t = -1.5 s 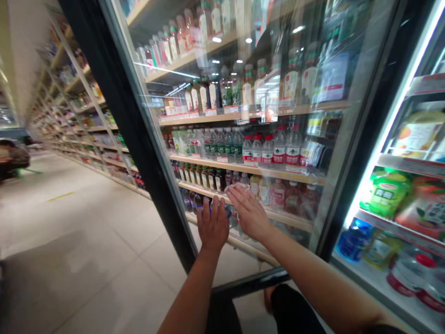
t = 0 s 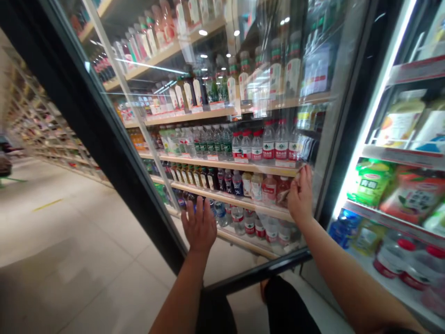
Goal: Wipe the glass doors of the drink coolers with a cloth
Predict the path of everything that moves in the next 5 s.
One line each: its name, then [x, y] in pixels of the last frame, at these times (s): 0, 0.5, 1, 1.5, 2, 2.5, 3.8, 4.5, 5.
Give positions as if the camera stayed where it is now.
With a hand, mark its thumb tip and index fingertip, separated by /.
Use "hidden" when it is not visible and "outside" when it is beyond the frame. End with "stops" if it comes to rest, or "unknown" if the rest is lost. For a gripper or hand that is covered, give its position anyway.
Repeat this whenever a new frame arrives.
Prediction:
small whitish cloth: [303, 173] [307, 155] [264, 150] [203, 169] [218, 146] [282, 128] [206, 164] [259, 105] [331, 126]
right hand: [294, 183]/[302, 167] [299, 165]/[307, 148] [256, 164]/[252, 143] [206, 191]/[187, 179] [223, 168]/[203, 153] [274, 145]/[271, 123] [210, 186]/[191, 170] [254, 127]/[246, 103] [327, 131]/[333, 112]

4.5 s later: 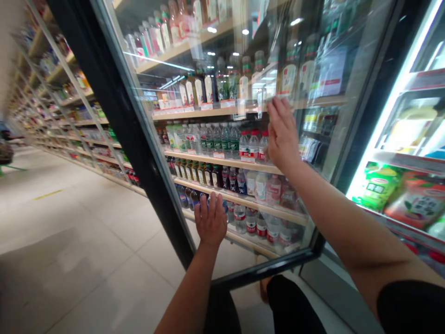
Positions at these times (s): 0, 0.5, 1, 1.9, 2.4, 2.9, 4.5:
small whitish cloth: [280, 104] [344, 128] [239, 143] [315, 80] [331, 155] [314, 186] [314, 191]
right hand: [273, 125]/[267, 101] [340, 133]/[347, 116] [237, 165]/[218, 149] [308, 97]/[306, 77] [324, 162]/[331, 148] [309, 187]/[318, 175] [307, 195]/[315, 182]

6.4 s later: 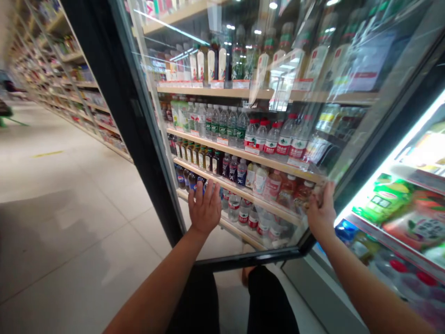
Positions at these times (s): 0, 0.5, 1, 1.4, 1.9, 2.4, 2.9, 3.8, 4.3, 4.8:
small whitish cloth: [322, 190] [303, 180] [287, 179] [274, 180] [251, 193] [242, 214] [240, 222] [249, 211] [247, 205] [250, 188]
right hand: [312, 198]/[328, 183] [291, 194]/[297, 177] [279, 197]/[281, 180] [268, 198]/[265, 182] [253, 209]/[243, 196] [247, 226]/[231, 219] [242, 234]/[227, 229] [249, 223]/[235, 213] [250, 216]/[237, 206] [252, 202]/[241, 190]

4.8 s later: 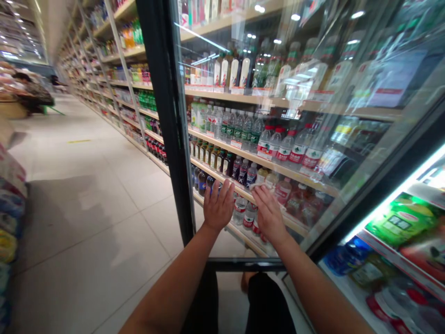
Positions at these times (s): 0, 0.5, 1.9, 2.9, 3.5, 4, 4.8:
small whitish cloth: [262, 190] [276, 179] [277, 190] [298, 170] [259, 174] [255, 184] [229, 178]
left hand: [231, 199]/[233, 185] [232, 198]/[234, 184] [232, 199]/[233, 185] [231, 197]/[232, 184] [236, 199]/[234, 186] [252, 204]/[255, 194] [234, 196]/[235, 180]
right hand: [262, 205]/[254, 191] [270, 195]/[267, 177] [273, 203]/[270, 188] [288, 188]/[289, 169] [249, 195]/[253, 172] [285, 189]/[297, 174] [285, 193]/[291, 178]

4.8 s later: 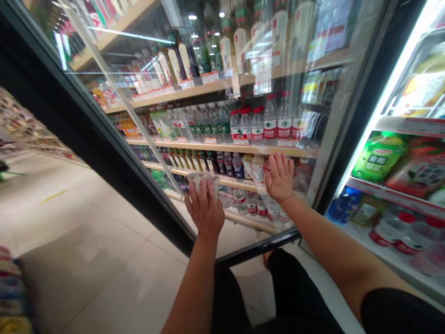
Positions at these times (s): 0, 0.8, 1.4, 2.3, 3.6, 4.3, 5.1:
small whitish cloth: [204, 183] [196, 206] [200, 201] [237, 191] [227, 192] [233, 202] [250, 185]
left hand: [216, 198]/[210, 183] [207, 215]/[199, 203] [212, 215]/[206, 202] [241, 205]/[245, 192] [231, 207]/[235, 193] [207, 216]/[196, 206] [208, 210]/[199, 200]
right hand: [267, 174]/[268, 157] [268, 175]/[269, 157] [268, 176]/[271, 158] outside [182, 310]/[179, 309] [225, 218]/[215, 213] [247, 200]/[233, 196]

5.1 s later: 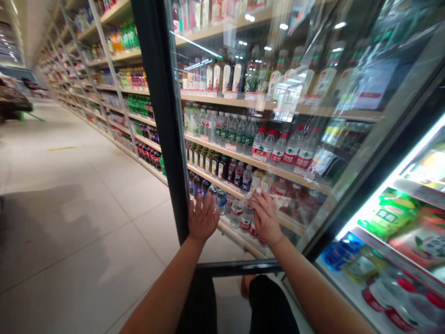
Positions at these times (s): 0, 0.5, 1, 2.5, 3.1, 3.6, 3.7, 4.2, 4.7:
small whitish cloth: [266, 198] [270, 206] [272, 205] [259, 169] [255, 185] [271, 191] [282, 185] [303, 182] [293, 194]
right hand: [258, 211]/[247, 203] [264, 216]/[253, 207] [270, 215]/[261, 204] [253, 186]/[248, 169] [253, 195]/[244, 182] [268, 202]/[259, 190] [279, 197]/[274, 183] [298, 196]/[298, 179] [290, 205]/[287, 190]

